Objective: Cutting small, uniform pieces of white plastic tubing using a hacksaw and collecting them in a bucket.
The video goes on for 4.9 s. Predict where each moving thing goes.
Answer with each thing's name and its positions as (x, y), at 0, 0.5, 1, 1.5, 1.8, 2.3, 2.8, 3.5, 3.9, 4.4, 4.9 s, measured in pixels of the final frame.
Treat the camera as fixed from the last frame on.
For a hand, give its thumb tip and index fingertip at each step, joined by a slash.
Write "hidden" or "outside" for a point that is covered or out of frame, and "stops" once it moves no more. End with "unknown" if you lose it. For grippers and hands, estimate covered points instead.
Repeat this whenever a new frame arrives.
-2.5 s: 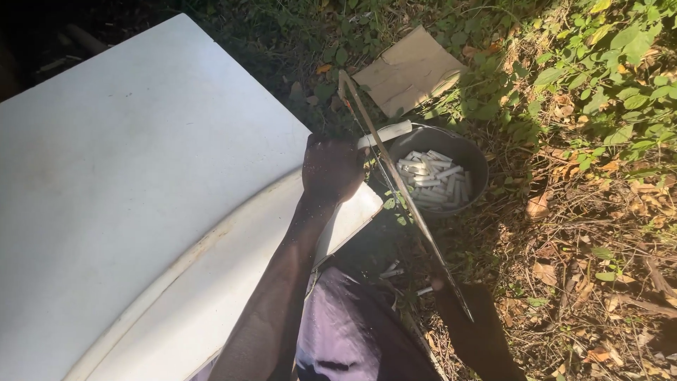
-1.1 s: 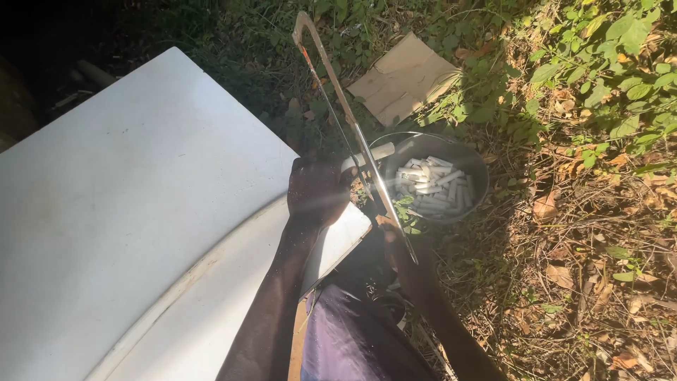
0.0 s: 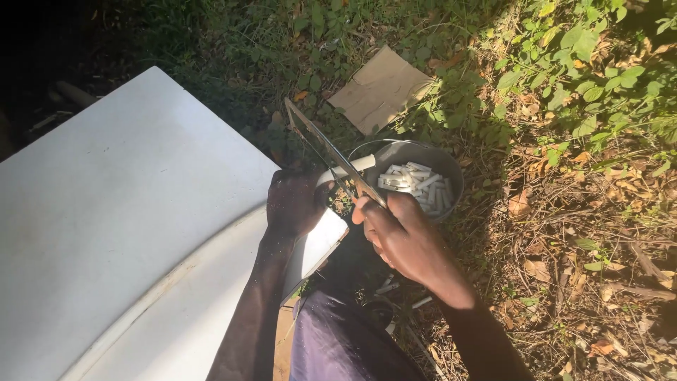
hacksaw: (333, 159) (335, 162) (341, 169) (336, 179) (347, 200) (353, 208) (400, 171) (258, 196) (250, 202) stops
long white plastic tube: (201, 254) (204, 252) (209, 253) (204, 254) (202, 254) (200, 259) (184, 257) (77, 273) (122, 276) (119, 261) (124, 269)
short white tube piece: hidden hidden hidden hidden hidden hidden hidden hidden (311, 190) (384, 157) (428, 213)
left hand: (331, 181)/(327, 174) (331, 183)/(327, 176) (327, 186)/(326, 181) (323, 189)/(324, 178) (326, 186)/(324, 181) (331, 185)/(326, 174) (306, 187)/(306, 173) (231, 179)/(231, 164) (278, 210)/(283, 190) (289, 197)/(290, 187) (282, 202)/(283, 187)
right hand: (367, 212)/(363, 235) (366, 210)/(367, 239) (369, 230)/(366, 251) (369, 254)/(364, 268) (388, 277)/(385, 302) (395, 287)/(395, 313) (405, 244)/(403, 262) (262, 268)/(288, 238) (295, 211)/(292, 184) (366, 170)/(368, 162) (440, 216)/(440, 221)

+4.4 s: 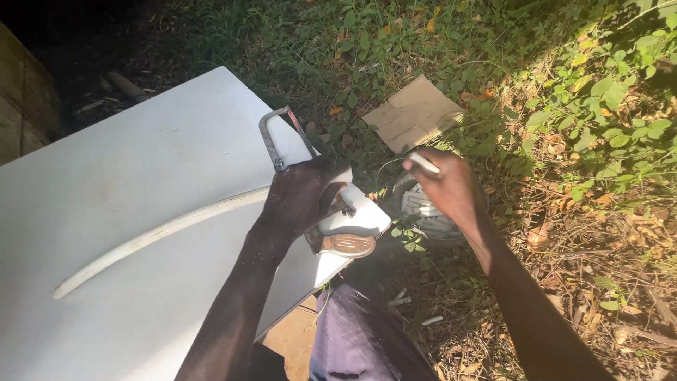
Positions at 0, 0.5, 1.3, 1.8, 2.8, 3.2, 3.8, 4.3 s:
hacksaw: (311, 182) (311, 182) (300, 182) (307, 189) (385, 178) (386, 183) stops
long white plastic tube: (196, 216) (195, 225) (147, 265) (154, 258) (260, 235) (271, 227) stops
short white tube piece: (424, 163) (449, 228) hidden hidden hidden hidden hidden hidden
left hand: (343, 184)/(342, 176) (332, 189)/(333, 177) (278, 203)/(278, 186) (264, 202)/(265, 190) (357, 188)/(360, 176) (369, 178)/(366, 178) (371, 179)/(362, 181) (367, 179)/(359, 183)
right hand: (408, 173)/(409, 166) (461, 231)/(459, 237) (328, 254)/(326, 221) (334, 263)/(333, 239) (431, 256)/(433, 284) (427, 256)/(430, 284) (424, 259)/(428, 290) (425, 266)/(438, 300)

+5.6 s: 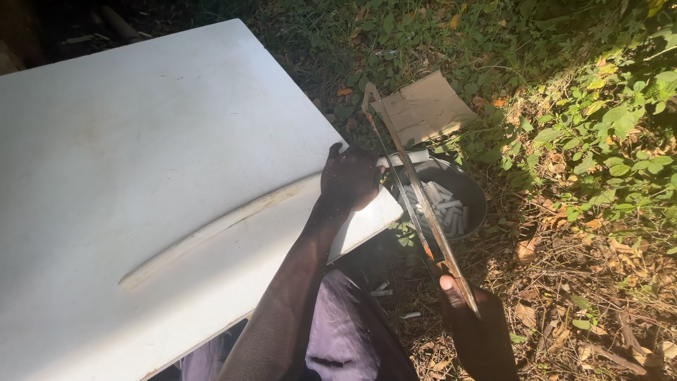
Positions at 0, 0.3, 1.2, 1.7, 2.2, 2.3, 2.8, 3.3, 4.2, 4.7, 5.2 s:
hacksaw: (415, 199) (405, 179) (412, 197) (420, 207) (418, 198) (418, 195) (424, 210) (411, 191) (403, 182) (411, 199) (406, 207)
left hand: (381, 167)/(372, 168) (381, 167)/(371, 171) (382, 170)/(373, 170) (384, 169)/(374, 174) (385, 168)/(375, 172) (389, 170)/(377, 175) (385, 170)/(377, 170) (388, 171)/(377, 174) (388, 176)/(379, 176) (388, 179)/(377, 181) (384, 180)/(376, 179)
right hand: (444, 279)/(456, 326) (434, 269)/(446, 295) (446, 283)/(449, 318) (444, 277)/(449, 317) (445, 287)/(447, 295) (447, 275)/(454, 307) (450, 291)/(467, 343) (439, 273)/(444, 268) (423, 268)/(438, 262) (432, 287)/(439, 304) (434, 310)/(431, 290)

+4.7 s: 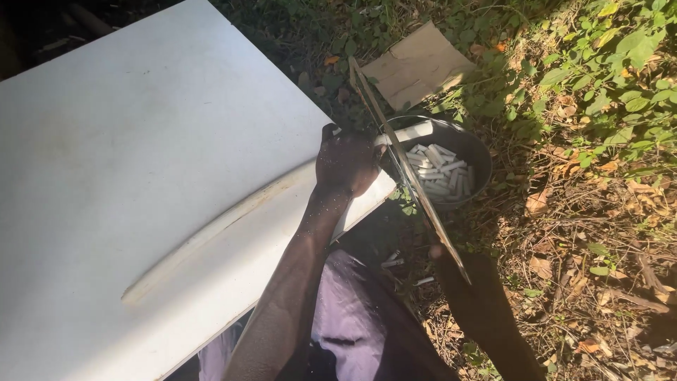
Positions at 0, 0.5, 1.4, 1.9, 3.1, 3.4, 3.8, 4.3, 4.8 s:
hacksaw: (404, 169) (401, 178) (387, 160) (396, 128) (393, 137) (400, 155) (405, 165) (398, 162) (397, 152)
right hand: (435, 259)/(444, 274) (442, 280)/(435, 262) (415, 264)/(412, 255) (425, 228)/(405, 226) (423, 208)/(413, 236) (430, 219)/(420, 246) (406, 187)/(406, 222) (421, 241)/(418, 246) (422, 217)/(420, 247)

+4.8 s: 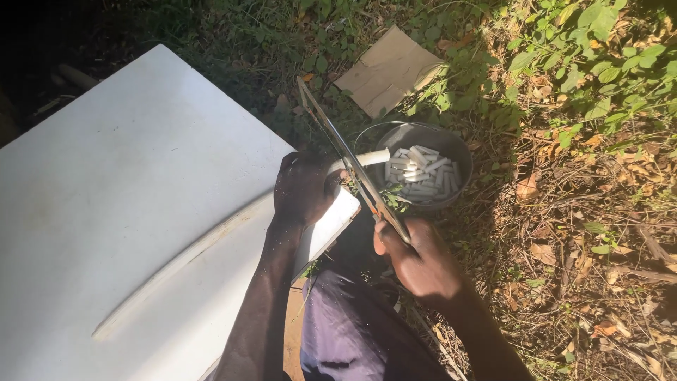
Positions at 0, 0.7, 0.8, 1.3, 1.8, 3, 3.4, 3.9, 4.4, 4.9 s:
hacksaw: (351, 164) (378, 153) (372, 155) (290, 164) (263, 182) (263, 182) (263, 182) (257, 181) (282, 185) (368, 158)
long white plastic tube: (231, 225) (225, 230) (214, 235) (126, 240) (157, 265) (194, 275) (187, 281) (191, 275) (189, 264) (204, 232)
short white tube piece: hidden hidden hidden hidden (295, 141) (440, 225) hidden hidden hidden hidden
left hand: (343, 166)/(336, 162) (333, 174)/(333, 161) (321, 170)/(321, 157) (216, 127)/(214, 128) (257, 161)/(255, 159) (318, 194)/(324, 176) (316, 197)/(321, 179) (278, 213)/(267, 187) (265, 214)/(259, 196) (276, 194)/(281, 187)
right hand: (385, 224)/(385, 255) (413, 233)/(410, 264) (407, 236)/(405, 267) (307, 230)/(334, 229) (302, 178)/(305, 176) (423, 233)/(426, 235) (408, 209)/(398, 208) (313, 264)/(307, 232) (342, 253)/(334, 212) (399, 206)/(408, 182)

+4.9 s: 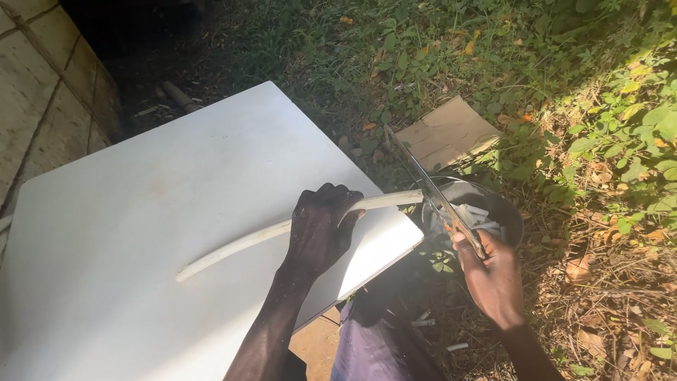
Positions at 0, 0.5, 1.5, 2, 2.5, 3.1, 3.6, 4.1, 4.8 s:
hacksaw: (436, 196) (443, 190) (414, 186) (417, 191) (430, 204) (437, 215) (427, 204) (418, 180) (433, 199)
long white plastic tube: (296, 224) (298, 233) (333, 225) (334, 217) (334, 217) (337, 214) (333, 216) (337, 213) (339, 207)
left hand: (361, 206)/(363, 203) (370, 216)/(370, 212) (402, 199)/(395, 196) (405, 196)/(398, 195) (405, 194)/(396, 195) (402, 195)/(393, 198) (404, 193)/(395, 200) (407, 191)/(399, 197) (410, 191)/(403, 191)
right hand: (458, 242)/(468, 224) (476, 251)/(468, 264) (452, 256)/(451, 282) (451, 263)/(461, 298) (468, 283)/(472, 312) (480, 292)/(486, 324) (487, 304)/(492, 344) (452, 250)/(468, 259) (460, 268)/(473, 267)

